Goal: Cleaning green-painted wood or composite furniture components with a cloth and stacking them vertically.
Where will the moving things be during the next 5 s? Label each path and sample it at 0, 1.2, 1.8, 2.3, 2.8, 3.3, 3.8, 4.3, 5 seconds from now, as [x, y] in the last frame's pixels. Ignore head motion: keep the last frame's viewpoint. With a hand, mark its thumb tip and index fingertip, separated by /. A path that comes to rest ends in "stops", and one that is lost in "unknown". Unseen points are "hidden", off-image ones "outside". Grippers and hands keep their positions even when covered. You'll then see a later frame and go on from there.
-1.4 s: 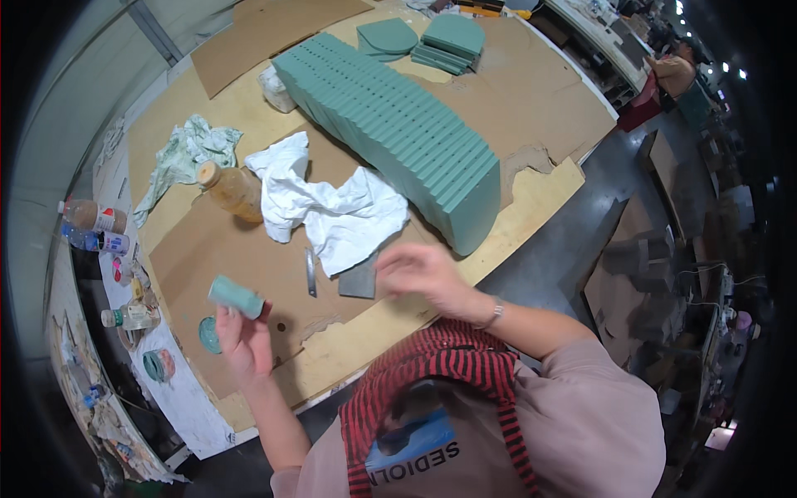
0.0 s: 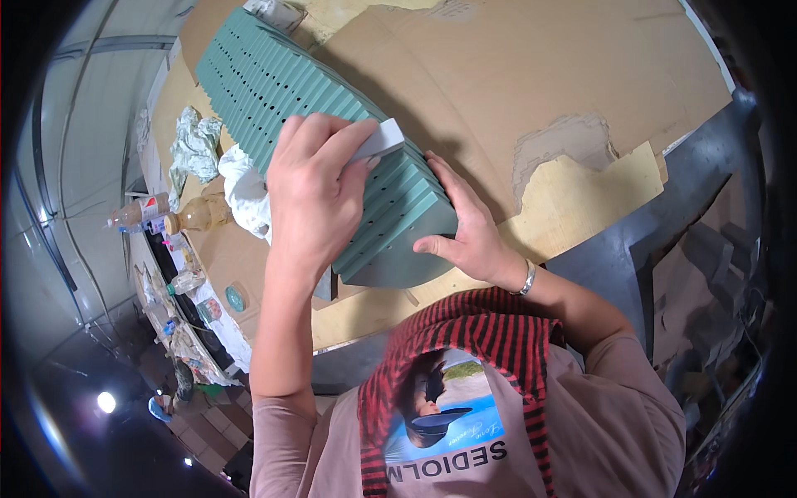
small gray and green sanding sponge: [379, 141] [292, 233] [345, 178] [299, 243] [323, 257] [285, 242] [274, 168] [330, 108] [266, 150]
left hand: [352, 163]/[364, 125] [289, 241]/[277, 219] [332, 205]/[322, 177] [290, 259]/[280, 234] [321, 271]/[311, 244] [291, 251]/[278, 225] [277, 184]/[261, 160] [319, 126]/[314, 100] [255, 166]/[246, 142]
right hand: [413, 244]/[437, 156] [422, 239]/[412, 120] stops

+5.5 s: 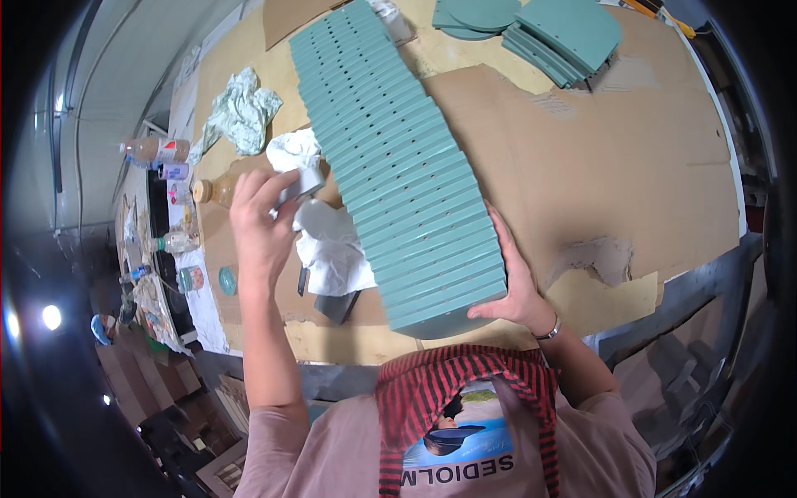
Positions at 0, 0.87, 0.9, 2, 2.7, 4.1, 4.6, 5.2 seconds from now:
small gray and green sanding sponge: [303, 183] [368, 125] [379, 122] [376, 88] [378, 53] [307, 133] [371, 74] [388, 56]
left hand: [296, 197]/[297, 172] [363, 136]/[373, 108] [368, 133]/[378, 105] [366, 102]/[359, 85] [367, 64]/[365, 46] [306, 138]/[304, 118] [361, 84]/[360, 65] [371, 67]/[380, 48]

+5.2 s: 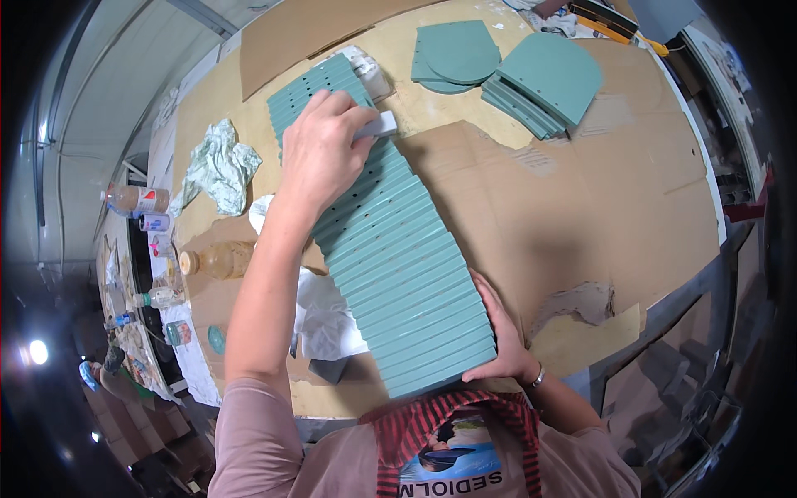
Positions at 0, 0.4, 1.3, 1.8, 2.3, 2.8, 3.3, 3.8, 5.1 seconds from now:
small gray and green sanding sponge: [379, 124] [379, 119] [376, 120] [367, 130] [352, 145] [314, 175] [291, 193] [332, 124] [345, 75]
left hand: [361, 136]/[370, 116] [360, 133]/[370, 113] [364, 134]/[368, 114] [364, 138]/[359, 118] [350, 155]/[346, 131] [303, 190]/[305, 167] [279, 206]/[276, 183] [334, 133]/[323, 116] [334, 79]/[319, 74]

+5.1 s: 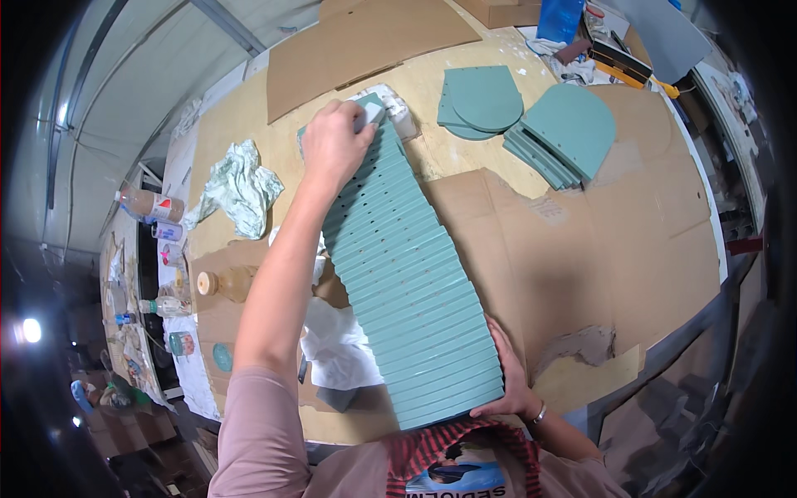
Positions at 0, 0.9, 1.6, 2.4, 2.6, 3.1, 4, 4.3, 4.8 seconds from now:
small gray and green sanding sponge: [371, 115] [327, 98] [273, 133] [294, 151] [284, 148] [386, 112] [298, 193] [330, 168] [381, 129]
left hand: [360, 117]/[345, 110] [328, 100]/[315, 101] [280, 135]/[271, 134] [284, 158]/[277, 148] [287, 156]/[279, 147] [387, 117]/[383, 101] [292, 197]/[297, 180] [317, 172]/[324, 156] [368, 139]/[374, 122]

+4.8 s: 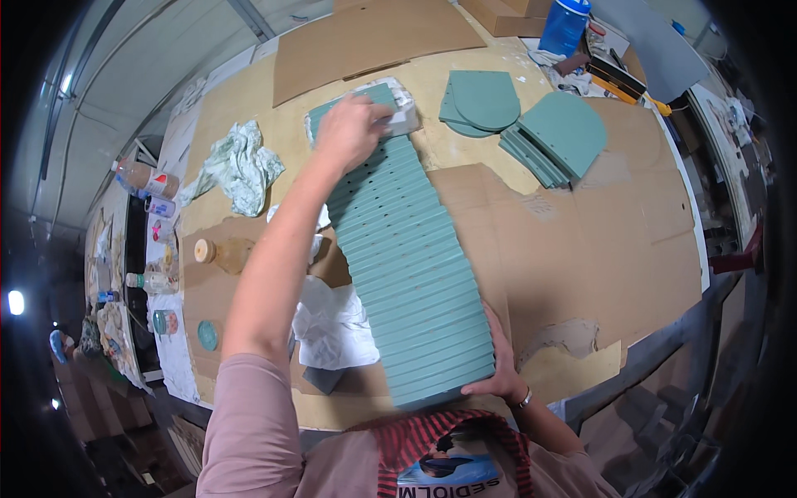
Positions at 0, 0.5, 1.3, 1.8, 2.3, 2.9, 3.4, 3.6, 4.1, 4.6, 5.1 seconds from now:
small gray and green sanding sponge: [392, 117] [322, 165] [324, 187] [292, 184] [339, 229] [315, 251] [436, 189] [396, 202] [382, 195] [391, 194] [364, 278]
left hand: [379, 125]/[386, 110] [316, 175]/[313, 158] [314, 191]/[313, 176] [299, 190]/[291, 178] [326, 239]/[325, 219] [317, 259]/[310, 242] [416, 191]/[425, 177] [377, 204]/[389, 190] [365, 199]/[377, 181] [371, 195]/[384, 180] [349, 286]/[347, 266]

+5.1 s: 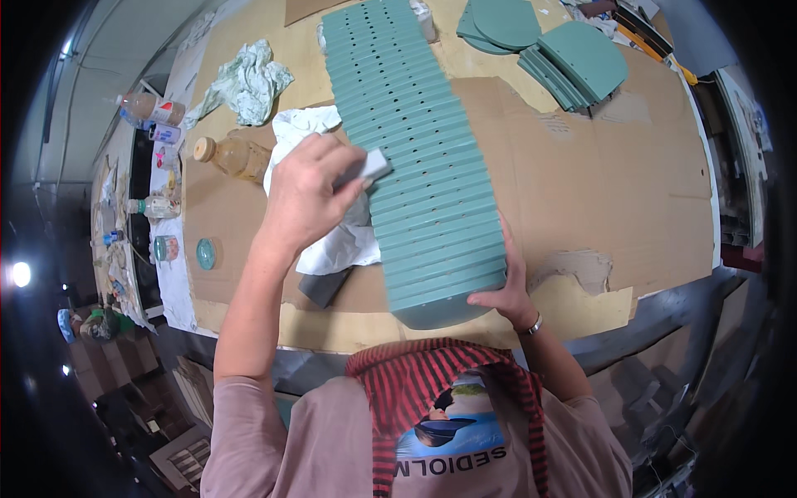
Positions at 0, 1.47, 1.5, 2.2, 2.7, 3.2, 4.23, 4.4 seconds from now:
small gray and green sanding sponge: [369, 168] [471, 135] [476, 132] [410, 194] [447, 182] [467, 202] [381, 287] [354, 294]
left hand: [351, 176]/[350, 153] [442, 136]/[462, 119] [450, 133]/[470, 115] [389, 200]/[410, 177] [423, 182]/[443, 167] [442, 210]/[461, 193] [368, 297]/[368, 278] [351, 299]/[351, 281]
right hand: [464, 296]/[491, 205] [500, 189]/[473, 153] [501, 189]/[472, 154] [452, 303]/[488, 221] [453, 298]/[486, 219] [452, 295]/[485, 216] [468, 285]/[489, 206] [465, 287]/[489, 211]

